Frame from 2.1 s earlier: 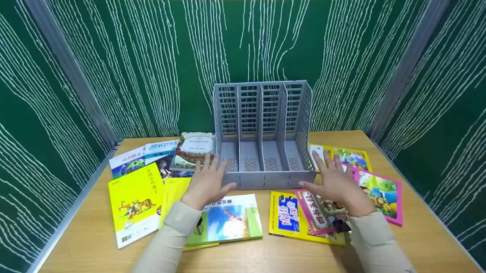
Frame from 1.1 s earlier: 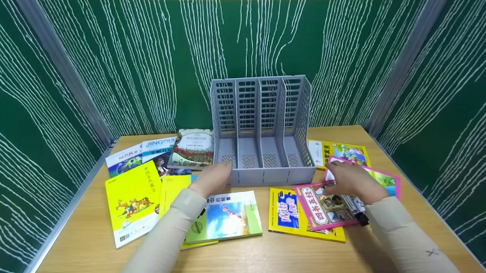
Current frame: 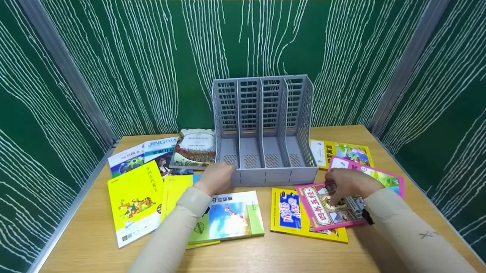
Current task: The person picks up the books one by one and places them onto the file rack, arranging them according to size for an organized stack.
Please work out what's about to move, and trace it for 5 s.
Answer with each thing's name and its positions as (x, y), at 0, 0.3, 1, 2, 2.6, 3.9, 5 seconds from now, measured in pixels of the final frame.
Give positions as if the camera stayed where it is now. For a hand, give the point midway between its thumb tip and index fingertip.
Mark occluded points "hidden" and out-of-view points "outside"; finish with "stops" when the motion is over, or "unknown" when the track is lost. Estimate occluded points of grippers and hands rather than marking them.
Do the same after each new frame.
pink book with scholar portrait: (332, 206) (332, 205) (337, 205) (331, 193) (311, 172) (275, 155) (244, 162)
left hand: (241, 172) (241, 172) (241, 172) (241, 171) (242, 171) (252, 154) (246, 155)
right hand: (335, 193) (334, 192) (339, 189) (342, 174) (333, 157) (305, 147) (275, 156)

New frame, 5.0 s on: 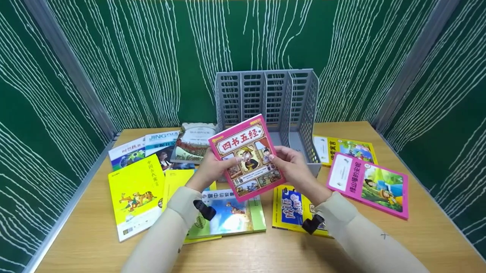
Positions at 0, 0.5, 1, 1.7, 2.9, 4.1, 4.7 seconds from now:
pink book with scholar portrait: (248, 158) (226, 144) (207, 125) (214, 111) (224, 128) stops
left hand: (249, 150) (228, 138) (211, 123) (222, 111) (237, 136) (228, 130) (229, 126)
right hand: (278, 151) (285, 153) (290, 160) (290, 165) (291, 168) (291, 166) (293, 163)

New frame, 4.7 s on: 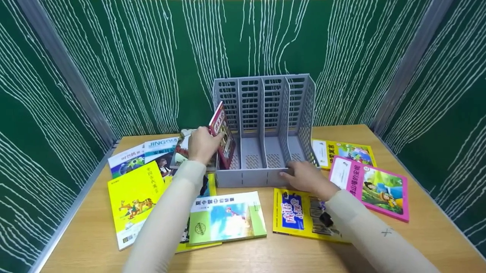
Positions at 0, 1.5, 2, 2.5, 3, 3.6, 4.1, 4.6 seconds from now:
yellow book with blue title panel: (310, 215) (310, 215) (310, 216) (311, 219) (311, 219) (312, 217) (314, 208) (310, 188)
left hand: (228, 131) (249, 172) stops
right hand: (292, 168) (310, 200) (308, 203) (309, 206) (308, 204) (310, 199) (314, 189) (318, 172)

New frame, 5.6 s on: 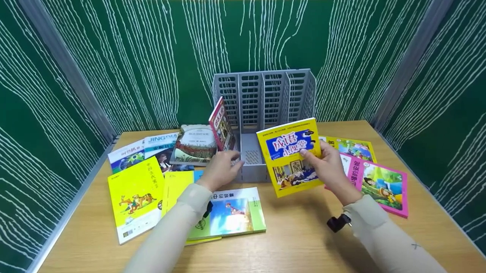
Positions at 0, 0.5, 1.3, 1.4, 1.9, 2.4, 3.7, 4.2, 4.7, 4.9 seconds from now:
yellow book with blue title panel: (292, 157) (275, 161) (260, 164) (257, 162) (225, 131) (210, 113) (231, 132) (228, 132) (222, 135) (221, 135)
left hand: (254, 157) (264, 147) (261, 152) (257, 150) (225, 126) (213, 112) (241, 134) (237, 132) (227, 143) (224, 146)
right hand: (310, 144) (295, 148) (280, 152) (279, 151) (287, 145) (289, 157) (292, 168) stops

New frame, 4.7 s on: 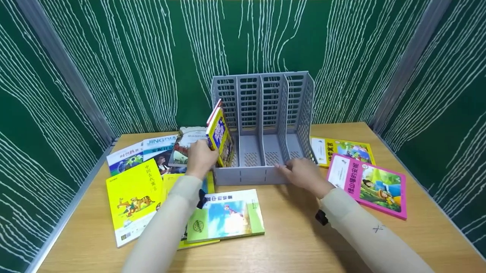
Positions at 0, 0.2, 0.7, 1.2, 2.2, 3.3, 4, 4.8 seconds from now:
green and white book with sky illustration: (226, 215) (226, 215) (226, 215) (226, 215) (225, 215) (225, 216) (233, 196) (260, 145)
left hand: (225, 145) (223, 148) (226, 143) (227, 141) (242, 169) (242, 168) (232, 146) (217, 133)
right hand: (291, 170) (290, 171) (292, 171) (290, 167) (256, 213) (261, 217) (270, 190) (296, 151)

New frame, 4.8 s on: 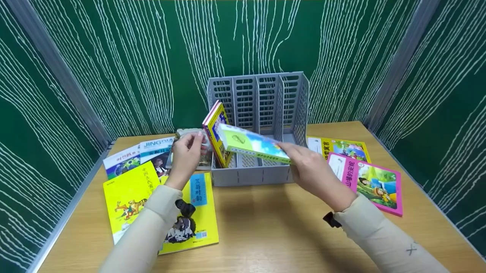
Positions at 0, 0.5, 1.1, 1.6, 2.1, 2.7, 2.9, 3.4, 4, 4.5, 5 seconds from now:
pink book with scholar portrait: (210, 124) (210, 124) (210, 124) (210, 124) (210, 124) (210, 124) (210, 124) (210, 124) (210, 124) (217, 107) (215, 107)
yellow book with blue title panel: (219, 135) (219, 135) (219, 135) (219, 135) (219, 135) (219, 135) (219, 135) (219, 135) (219, 135) (227, 104) hidden
green and white book with sky illustration: (257, 145) (260, 149) (257, 154) (246, 147) (216, 137) (209, 136) (213, 135) (223, 136) stops
left hand: (214, 134) (238, 137) (243, 144) (231, 139) (202, 127) (207, 124) (214, 123) (227, 125) (235, 124) (231, 122) (230, 129)
right hand: (292, 151) (292, 151) (287, 154) (288, 148) (290, 157) (291, 165) (292, 167) stops

